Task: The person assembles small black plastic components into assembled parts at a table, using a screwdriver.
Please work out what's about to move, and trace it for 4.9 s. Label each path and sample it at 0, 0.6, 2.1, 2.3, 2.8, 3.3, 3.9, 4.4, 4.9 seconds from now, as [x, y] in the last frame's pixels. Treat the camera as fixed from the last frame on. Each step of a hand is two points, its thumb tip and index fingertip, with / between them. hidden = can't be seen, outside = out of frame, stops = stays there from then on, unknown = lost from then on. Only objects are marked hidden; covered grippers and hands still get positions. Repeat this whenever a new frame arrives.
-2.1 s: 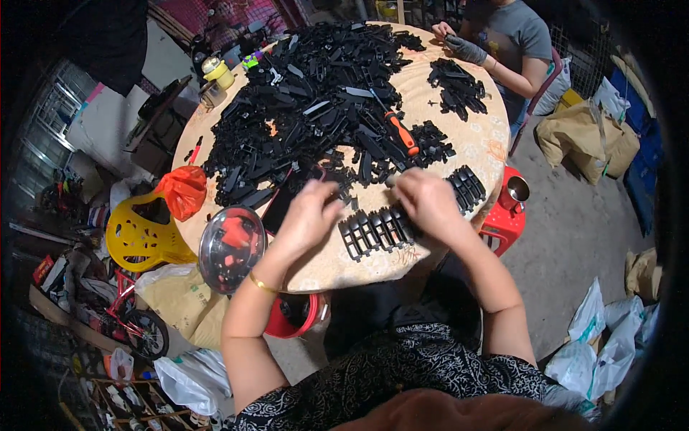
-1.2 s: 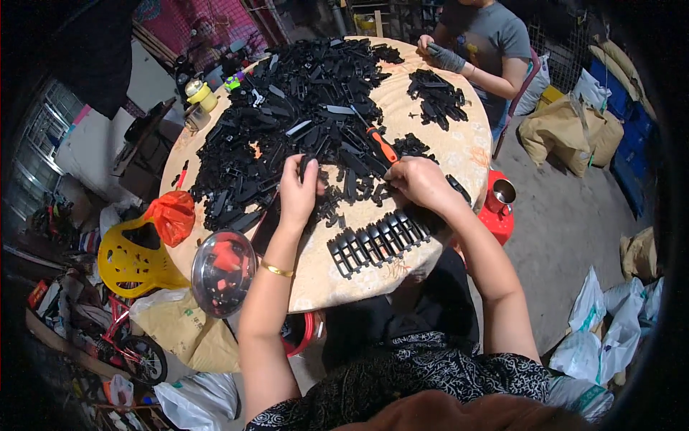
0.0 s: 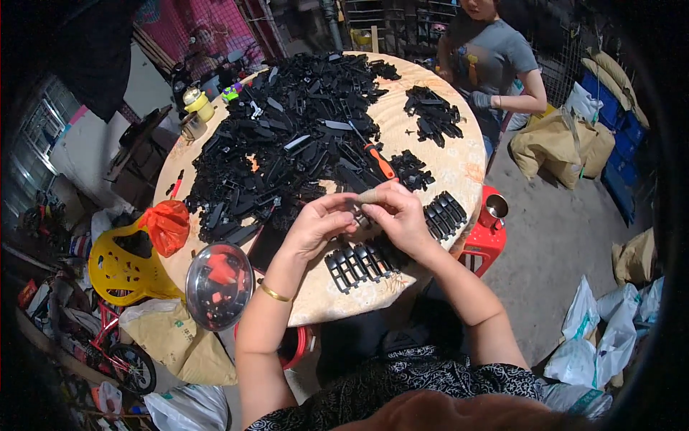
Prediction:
long black plastic part: [358, 213] [356, 219] [320, 274] [314, 277] [331, 280] stops
long black plastic part: hidden hidden hidden hidden hidden hidden [368, 234] [363, 246] [316, 267]
left hand: [351, 212]/[355, 196] [351, 207]/[362, 197] [317, 260]/[314, 253] [309, 262]/[308, 250] [304, 245]/[296, 228] [257, 194]/[252, 193] [352, 202]/[366, 198] [349, 214]/[360, 211] [311, 230]/[313, 221]
right hand: [369, 206]/[365, 199] [371, 207]/[369, 195] [408, 197]/[410, 193] [406, 195]/[409, 192] [404, 199]/[403, 190] [405, 205]/[395, 194] [378, 219]/[378, 211] [366, 240]/[364, 225] [407, 203]/[404, 185]

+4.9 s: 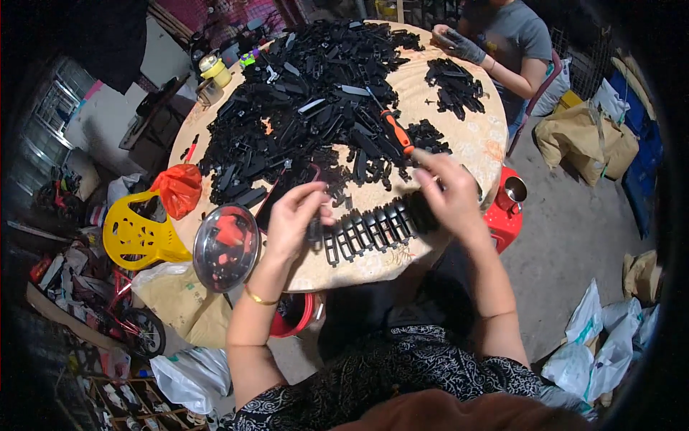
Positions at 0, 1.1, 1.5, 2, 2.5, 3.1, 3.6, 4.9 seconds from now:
long black plastic part: [315, 231] [324, 251] stops
long black plastic part: hidden hidden hidden [368, 164] [391, 215] [394, 224] [391, 231] [309, 251]
left hand: [320, 195]/[323, 186] [320, 226]/[320, 218] [373, 166]/[354, 159] [366, 169]/[353, 151] [388, 226]/[383, 200] [379, 213]/[392, 197] [381, 218]/[393, 204] [309, 233]/[311, 225]
right hand: [420, 173]/[418, 154] [422, 189]/[417, 179] [411, 234]/[408, 226] [417, 233]/[419, 225] [398, 222]/[399, 214] [406, 216]/[409, 206] [400, 228]/[401, 216] [445, 156]/[446, 152]

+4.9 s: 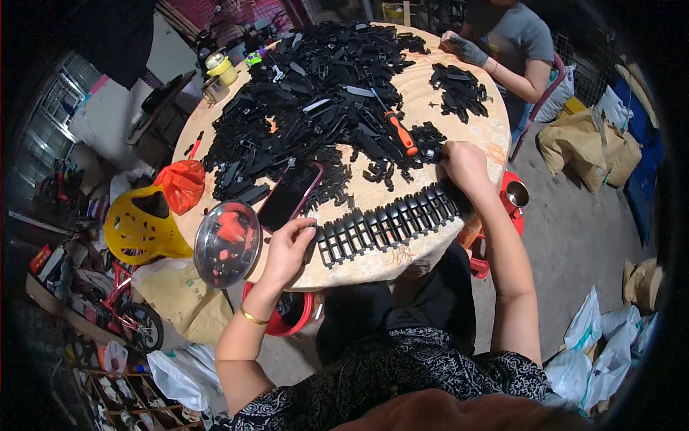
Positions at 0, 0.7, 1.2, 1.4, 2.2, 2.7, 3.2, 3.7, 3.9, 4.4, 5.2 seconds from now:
long black plastic part: hidden hidden [363, 138] [366, 161] [356, 172] [355, 175] [354, 165] [369, 178] [369, 178] [368, 176] [315, 256]
left hand: [311, 231]/[313, 223] [348, 170]/[349, 159] [364, 149]/[360, 141] [373, 169]/[372, 157] [366, 179]/[359, 165] [365, 184]/[366, 169] [354, 159]/[360, 144] [365, 173]/[372, 151] [371, 176]/[374, 153] [371, 176]/[374, 153] [397, 150]/[402, 143]
right hand: [448, 157]/[449, 154] [420, 190]/[416, 179] [435, 205]/[432, 187] [419, 203]/[417, 192] [396, 156]/[399, 145] [367, 176]/[363, 166] [391, 143]/[388, 131] [384, 167]/[381, 152] [385, 173]/[384, 159] [377, 189]/[377, 170] [467, 163]/[468, 160]

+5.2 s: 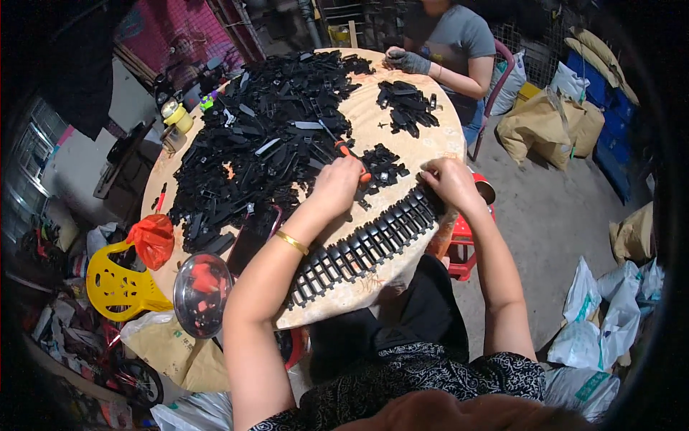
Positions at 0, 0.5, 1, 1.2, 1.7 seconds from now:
long black plastic part: hidden hidden [327, 202] [325, 207] [331, 221]
left hand: [352, 178]/[356, 170] [330, 181]/[333, 171] [321, 202]/[321, 189] [316, 200]/[331, 191] [326, 207]/[335, 194]
right hand: [424, 177]/[426, 174] [410, 168]/[412, 168] [358, 179]/[356, 171] [341, 202]/[335, 190] [343, 209]/[339, 199]

